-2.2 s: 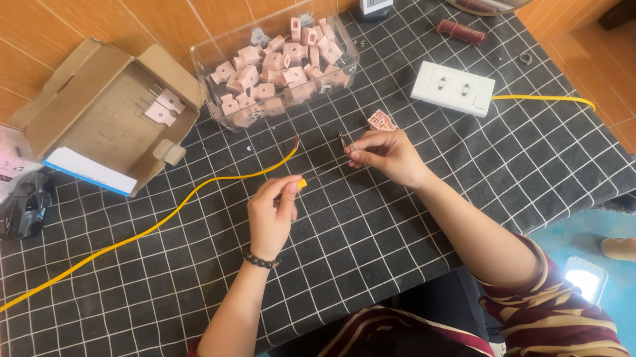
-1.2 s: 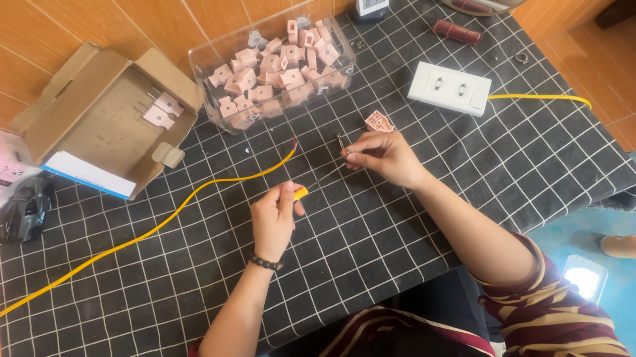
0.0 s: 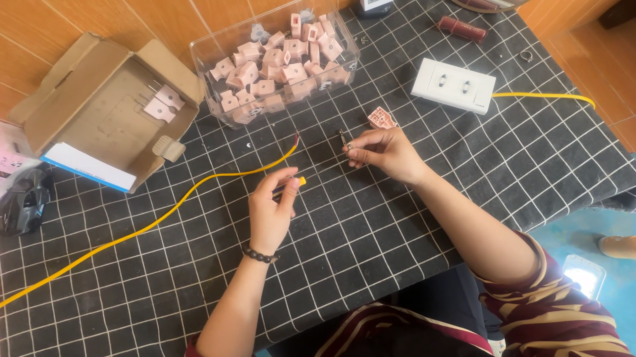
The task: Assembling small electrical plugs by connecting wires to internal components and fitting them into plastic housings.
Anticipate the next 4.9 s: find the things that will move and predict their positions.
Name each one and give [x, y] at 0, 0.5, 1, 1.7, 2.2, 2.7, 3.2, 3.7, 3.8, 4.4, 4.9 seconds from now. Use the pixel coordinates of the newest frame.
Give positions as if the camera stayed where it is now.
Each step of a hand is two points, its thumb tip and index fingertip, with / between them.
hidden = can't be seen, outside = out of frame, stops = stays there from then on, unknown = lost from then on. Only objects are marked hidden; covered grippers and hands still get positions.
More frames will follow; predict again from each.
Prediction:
small metal plug pin: [346, 149] [347, 148] [358, 144] [361, 150] [364, 154] [364, 154] hidden hidden hidden hidden hidden
small metal plug pin: [342, 136] [342, 136] [342, 136] [341, 136] [349, 145] [340, 153] [335, 152] [340, 147] [341, 147] [348, 141] [348, 143]
right hand: [348, 155]/[343, 147] [349, 154]/[345, 146] [362, 151]/[358, 140] [348, 156]/[344, 145] [352, 152]/[347, 144] [342, 157]/[338, 151] [338, 158]/[334, 151] [343, 148]/[339, 142] [344, 148]/[339, 142] [348, 144]/[342, 138] [349, 144]/[341, 139]

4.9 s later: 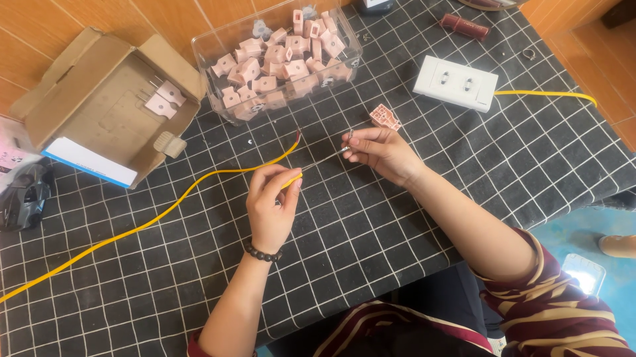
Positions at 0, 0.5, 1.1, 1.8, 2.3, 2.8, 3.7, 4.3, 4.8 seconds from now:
yellow cable with stripped end: [160, 217] [160, 217] [160, 217] [160, 217] [160, 217] [160, 217] [160, 217] [167, 244] [170, 239]
small metal plug pin: [350, 140] [349, 145] [348, 144] [348, 143] [346, 147] [347, 143] [348, 141] [344, 188] [341, 161]
left hand: [301, 180]/[301, 171] [297, 178]/[303, 172] [293, 175]/[300, 175] [295, 176]/[296, 165] [292, 175]/[295, 171] [291, 175]/[296, 169] [305, 181]/[292, 166] [308, 186]/[318, 167] [306, 187]/[326, 176]
right hand: [351, 141]/[343, 136] [348, 149]/[345, 143] [348, 150]/[345, 143] [348, 148]/[345, 141] [347, 150]/[344, 143] [348, 148]/[346, 141] [348, 147]/[346, 136] [341, 197]/[316, 164] [344, 165]/[337, 158]

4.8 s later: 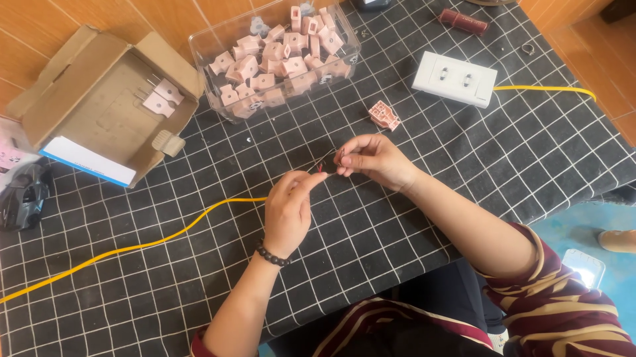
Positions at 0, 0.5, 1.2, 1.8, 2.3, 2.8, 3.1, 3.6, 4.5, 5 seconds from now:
yellow-handled screwdriver: [303, 173] [303, 173] [303, 173] [303, 173] [303, 173] [303, 173] [303, 173] [303, 173] [285, 170] [287, 177]
yellow cable with stripped end: [169, 238] [172, 239] [174, 236] [176, 234] [175, 232] [178, 231] [178, 232] [179, 244] [184, 234] [184, 233]
small metal plug pin: [340, 159] [336, 165] [335, 166] [335, 166] [338, 168] [341, 168] [340, 170] [332, 175] [343, 150] [342, 151]
left hand: [306, 185]/[326, 173] [308, 187]/[331, 178] [311, 189]/[333, 180] [311, 188]/[333, 179] [314, 190]/[335, 184] [317, 192]/[339, 188] [317, 193]/[340, 188] [314, 189]/[324, 180] [280, 172]/[280, 167] [279, 172]/[279, 176]
right hand: [343, 162]/[336, 155] [340, 166]/[335, 161] [338, 164]/[333, 161] [339, 163]/[334, 161] [339, 169]/[333, 165] [343, 171]/[334, 164] [340, 172]/[332, 167] [334, 176]/[329, 171] [342, 151]/[337, 146] [340, 153]/[336, 147]

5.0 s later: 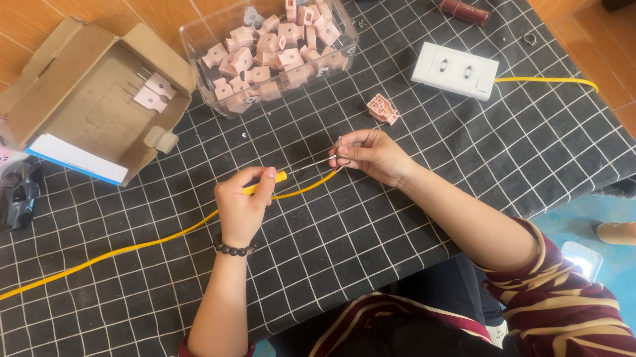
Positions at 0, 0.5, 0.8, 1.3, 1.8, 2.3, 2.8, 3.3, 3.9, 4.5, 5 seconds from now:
yellow-handled screwdriver: [283, 176] [287, 175] [289, 175] [291, 178] [292, 176] [293, 175] [295, 174] [304, 206] stops
small metal plug pin: [363, 143] [363, 143] [363, 143] [363, 143] [363, 143] [363, 143] [363, 143] [363, 143] [363, 143] [362, 140] [350, 137]
small metal plug pin: [339, 148] [339, 149] [339, 149] [339, 148] [338, 147] [339, 147] [340, 147] [337, 145] [329, 140] stops
left hand: [274, 170]/[274, 174] [276, 177]/[280, 164] [286, 182]/[284, 165] [283, 180]/[285, 166] [288, 180]/[289, 167] [286, 178]/[286, 164] [288, 180]/[295, 170] [309, 196]/[307, 185] stops
right hand: [337, 150]/[333, 144] [338, 151]/[335, 145] [337, 153]/[335, 146] [337, 152]/[335, 146] [337, 151]/[335, 145] [337, 151]/[334, 145] [338, 151]/[335, 144] [337, 147]/[333, 144] [354, 149]/[353, 139] [363, 145]/[362, 140] [353, 136]/[344, 132]

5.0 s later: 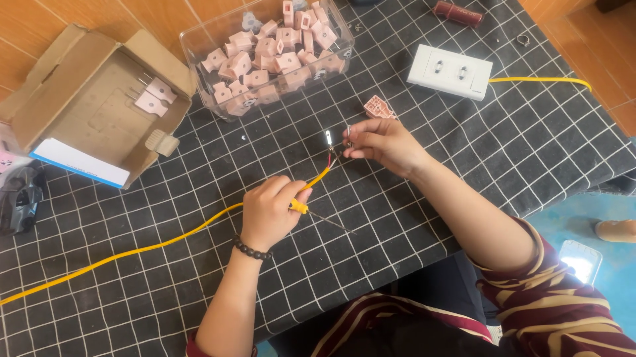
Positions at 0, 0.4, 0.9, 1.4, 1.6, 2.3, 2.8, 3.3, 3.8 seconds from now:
yellow-handled screwdriver: [304, 209] [306, 211] [304, 209] [305, 207] [304, 207] [277, 180] [279, 181] stops
small metal plug pin: [349, 137] [341, 143] [335, 150] [338, 155] [338, 154] [333, 159] stops
left hand: [309, 192]/[304, 184] [312, 194]/[306, 186] [309, 192]/[304, 183] [309, 192]/[303, 183] [309, 195]/[305, 181] [264, 179]/[270, 176] [271, 183]/[279, 179] [279, 187]/[282, 171] [274, 183]/[279, 177]
right hand: [352, 137]/[344, 133] [344, 142]/[340, 136] [337, 151]/[335, 144] [339, 156]/[333, 151] [340, 154]/[333, 151] [336, 159]/[329, 154] [335, 165]/[328, 159] stops

